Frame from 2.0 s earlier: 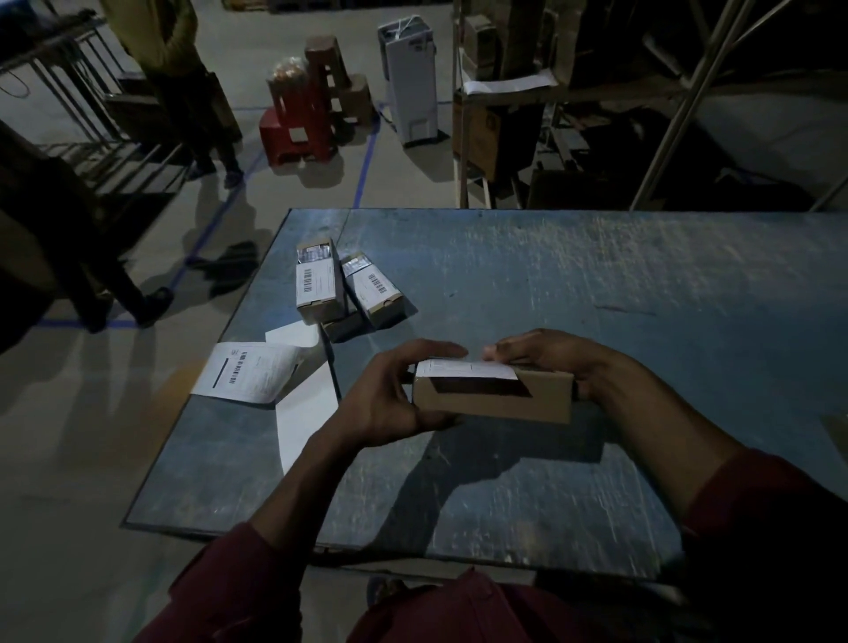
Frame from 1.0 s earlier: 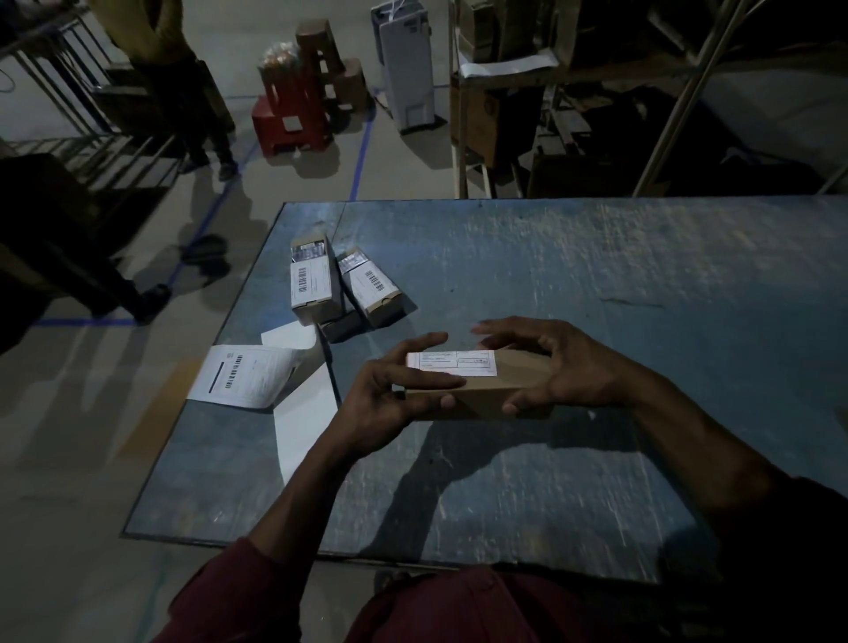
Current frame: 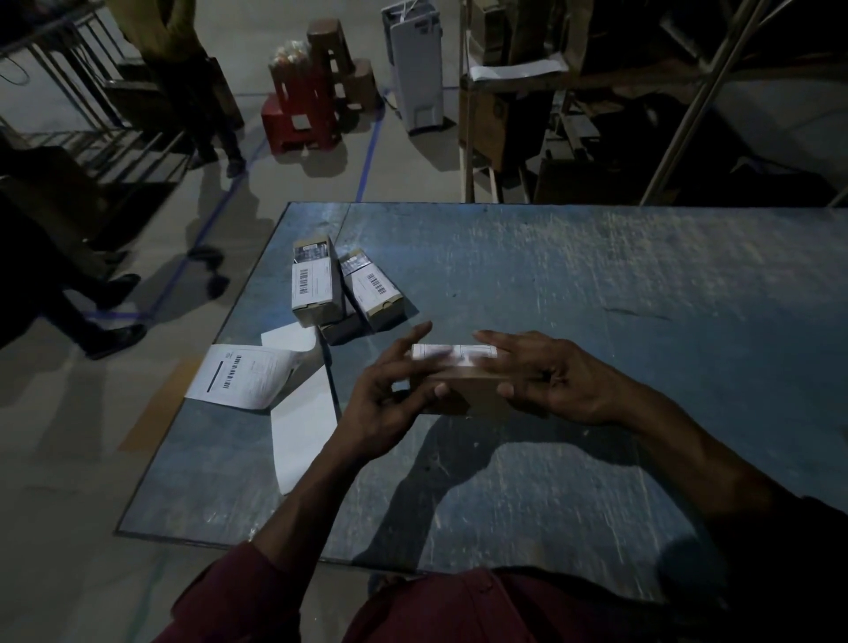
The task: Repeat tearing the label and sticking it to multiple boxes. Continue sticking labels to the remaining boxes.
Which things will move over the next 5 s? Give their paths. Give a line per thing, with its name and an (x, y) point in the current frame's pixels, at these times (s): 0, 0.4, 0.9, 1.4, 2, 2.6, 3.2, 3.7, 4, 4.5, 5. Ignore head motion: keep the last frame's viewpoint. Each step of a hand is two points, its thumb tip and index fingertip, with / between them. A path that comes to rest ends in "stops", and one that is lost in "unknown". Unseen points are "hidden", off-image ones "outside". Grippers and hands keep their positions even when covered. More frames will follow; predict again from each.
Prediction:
small brown cardboard box with white label: (477, 377) (469, 384) (448, 376) (409, 333) (365, 273) stops
small brown cardboard box: hidden hidden hidden hidden hidden hidden outside outside outside (726, 441) (547, 430)
left hand: (441, 384)/(445, 342) (438, 375)/(444, 350) (438, 403)/(403, 352) (433, 377)/(385, 332) (332, 352)/(309, 329) (393, 341)/(395, 337) (744, 460)/(733, 439) (747, 490)/(723, 468) (755, 482)/(732, 449) (633, 420)/(635, 358) (488, 395)/(483, 412)
right hand: (496, 384)/(471, 342) (507, 400)/(488, 367) (492, 392)/(502, 319) (416, 332)/(438, 316) (364, 272)/(379, 257) (439, 305)/(437, 305) outside outside (821, 537)/outside (750, 449)/(748, 435) (566, 383)/(561, 396)

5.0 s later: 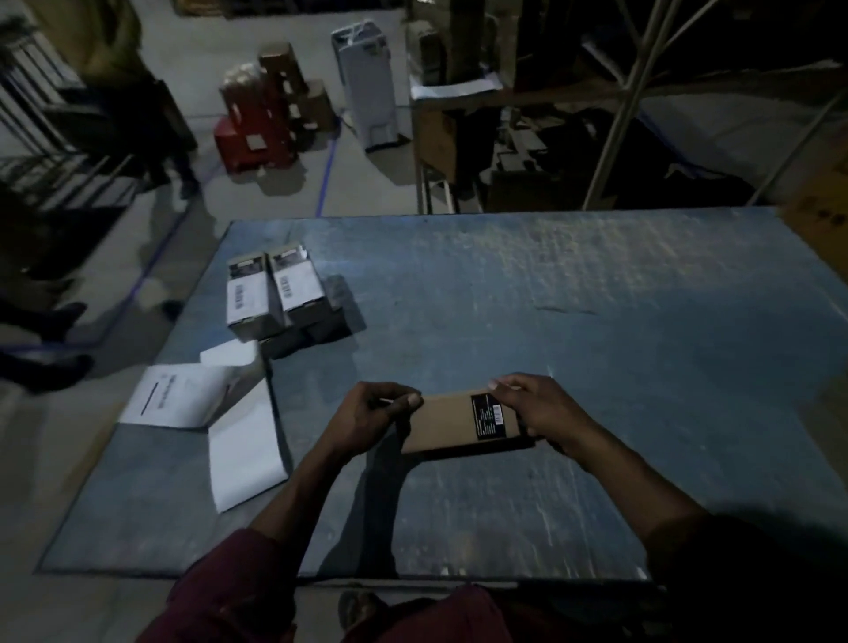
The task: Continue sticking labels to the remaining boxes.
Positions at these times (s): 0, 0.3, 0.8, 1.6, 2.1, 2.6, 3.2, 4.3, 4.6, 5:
small brown cardboard box: (466, 423) (446, 424) (396, 419) stops
long white label backing strip: (242, 431) (242, 431) (242, 431) (226, 432) (215, 441) (214, 446) (220, 451) (227, 449) (224, 440) (240, 439)
white barcode shipping label: (172, 395) (172, 395) (172, 395) (196, 377) (176, 379) (167, 372) (169, 367) (165, 374) (104, 339) (90, 310)
white barcode shipping label: hidden hidden hidden hidden hidden hidden hidden (216, 410) (209, 406) (205, 396)
left hand: (417, 396)/(415, 412) (401, 396)/(402, 409) (226, 387)/(227, 385) (180, 395)/(160, 381) (177, 378)/(163, 375) (174, 374)/(167, 379) (174, 377)/(170, 380) (95, 356)/(100, 365) outside outside
right hand: (488, 378)/(489, 391) (468, 388)/(473, 396) (333, 374)/(335, 362) (218, 368)/(210, 355) (187, 379)/(178, 373) (183, 382)/(177, 347) (202, 381)/(186, 351) (213, 392)/(207, 364) (200, 389)/(197, 370) (195, 372)/(209, 358)

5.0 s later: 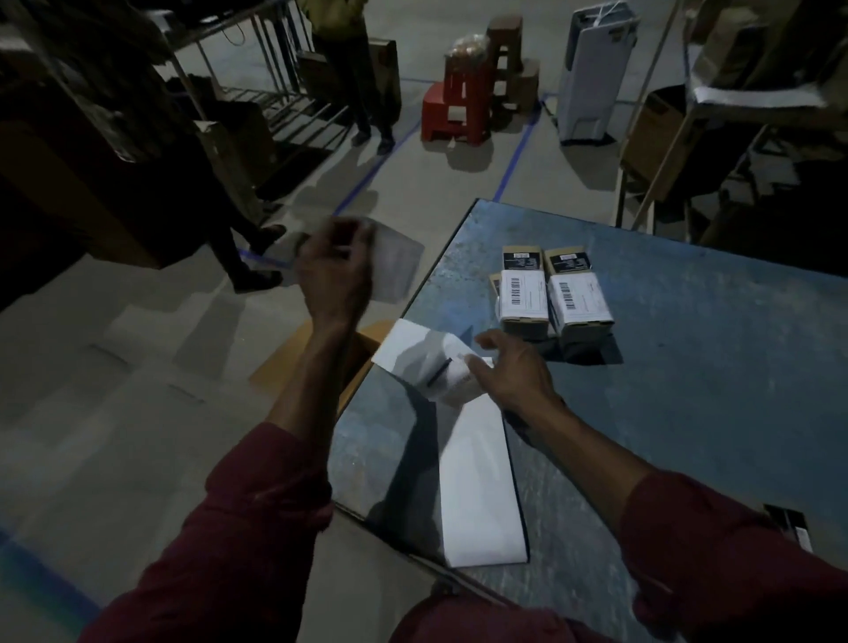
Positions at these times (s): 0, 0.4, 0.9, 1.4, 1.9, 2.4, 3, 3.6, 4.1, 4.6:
long white label backing strip: (470, 431) (462, 407) stops
white barcode shipping label: (384, 262) (561, 379) (724, 462) (744, 526) (726, 519) (735, 526) (732, 522) (729, 520) stops
white barcode shipping label: (450, 377) (455, 325) stops
left hand: (363, 225)/(361, 230) (582, 415)/(587, 409) (705, 453)/(691, 433) (701, 511)/(694, 513) (676, 506)/(673, 506) (687, 507)/(698, 513) (685, 498)/(694, 505) (675, 497)/(692, 504) (677, 502)/(690, 508) (670, 498)/(673, 511)
right hand: (469, 357)/(478, 345) (577, 371)/(569, 373) (756, 463)/(747, 452) (769, 524)/(767, 510) (814, 523)/(807, 519) (784, 541)/(800, 534) (779, 537)/(799, 541) (772, 536)/(798, 538) (771, 538)/(802, 541) (762, 542)/(798, 541)

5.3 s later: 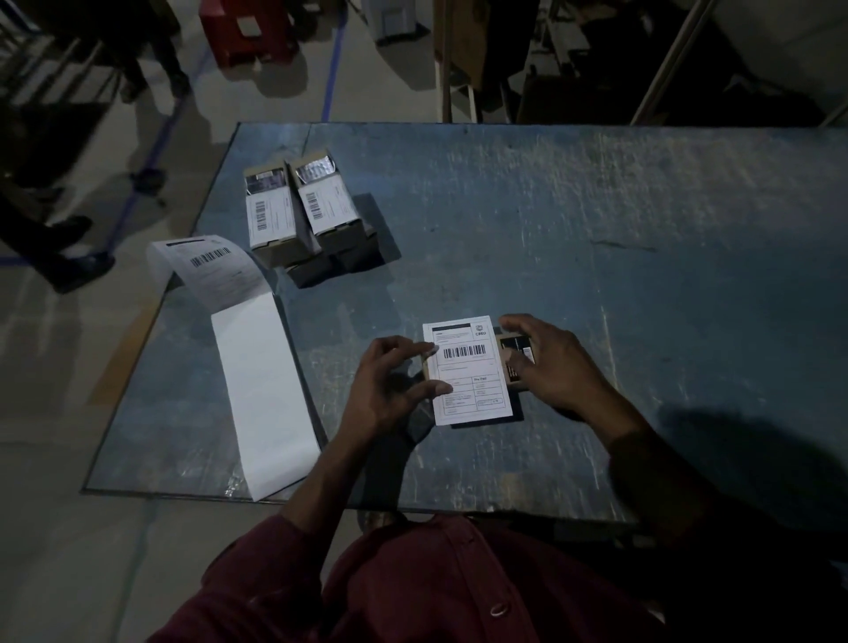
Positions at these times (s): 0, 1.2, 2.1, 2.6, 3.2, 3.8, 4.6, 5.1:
small brown cardboard box: (488, 363) (481, 323) (447, 305) (450, 321) (444, 335) (446, 355) (445, 370) (388, 297)
white barcode shipping label: (466, 370) (456, 317) (427, 305) (427, 308) (427, 337) (429, 356) (419, 361) (366, 289)
left hand: (445, 388)/(431, 351) (442, 349)/(440, 313) (408, 281)/(404, 301) (421, 333)/(400, 275) (415, 315)/(402, 306) (429, 333)/(411, 322) (381, 299)/(393, 306) (318, 223)/(343, 255)
right hand: (502, 355)/(501, 320) (496, 323)/(475, 275) (475, 328)/(486, 336) (465, 312)/(474, 247) (444, 349)/(456, 298) (459, 331)/(461, 333) (461, 302)/(455, 323) (399, 339)/(397, 268)

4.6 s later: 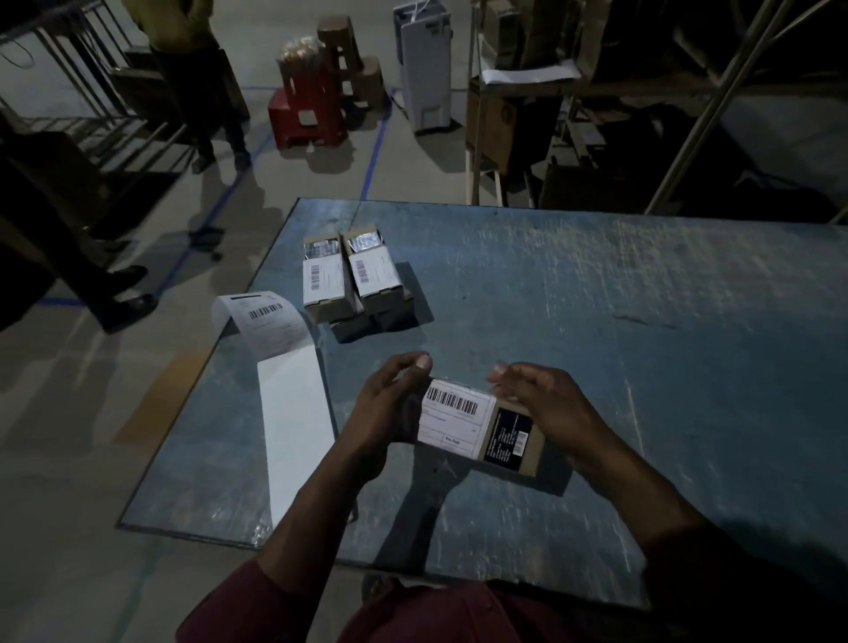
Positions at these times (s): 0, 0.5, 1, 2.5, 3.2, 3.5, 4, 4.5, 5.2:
small brown cardboard box: (477, 428) (429, 356) (431, 269) (419, 275) stops
small brown cardboard box: hidden hidden hidden outside outside outside (685, 442) (515, 428) (463, 428)
white barcode shipping label: (453, 418) (412, 349) (423, 255) (411, 259) stops
left hand: (422, 357)/(431, 365) (372, 288)/(389, 316) (360, 295)/(364, 302) (779, 474)/(775, 474) (831, 455)/(814, 450) (809, 437)/(799, 435) (558, 364)/(562, 367) (471, 457)/(464, 393) (396, 426)/(383, 389)
right hand: (495, 365)/(488, 384) (437, 395)/(438, 331) (422, 274)/(441, 257) outside outside outside (709, 427)/(717, 432) (546, 381)/(551, 425) (469, 381)/(468, 388)

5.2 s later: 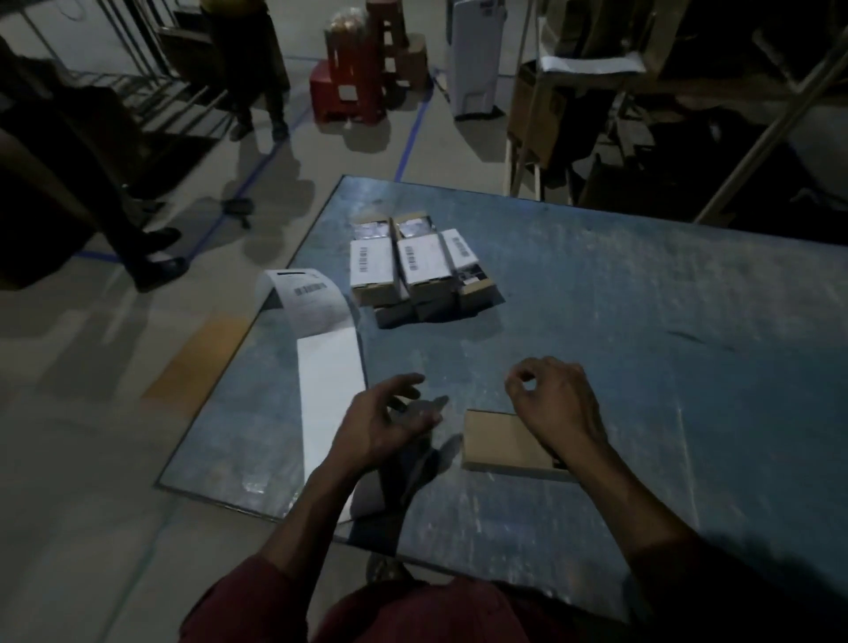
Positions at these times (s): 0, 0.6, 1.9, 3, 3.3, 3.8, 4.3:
long white label backing strip: (331, 378) (343, 391) (326, 401) (360, 402) (361, 407) (346, 395) (346, 395)
white barcode shipping label: (311, 301) (316, 300) (269, 305) (270, 284) (238, 246) (423, 357) (505, 416)
left hand: (439, 420)/(427, 380) (299, 304)/(300, 307) (326, 325)/(322, 312) (215, 240)/(228, 250) (164, 209)/(179, 217) (421, 392)/(426, 374) (465, 396)/(466, 394)
right hand: (516, 383)/(514, 389) (337, 325)/(353, 322) (332, 338)/(360, 265) (361, 366)/(365, 338) (362, 363)/(368, 353) (443, 352)/(433, 355) (529, 410)/(520, 402)

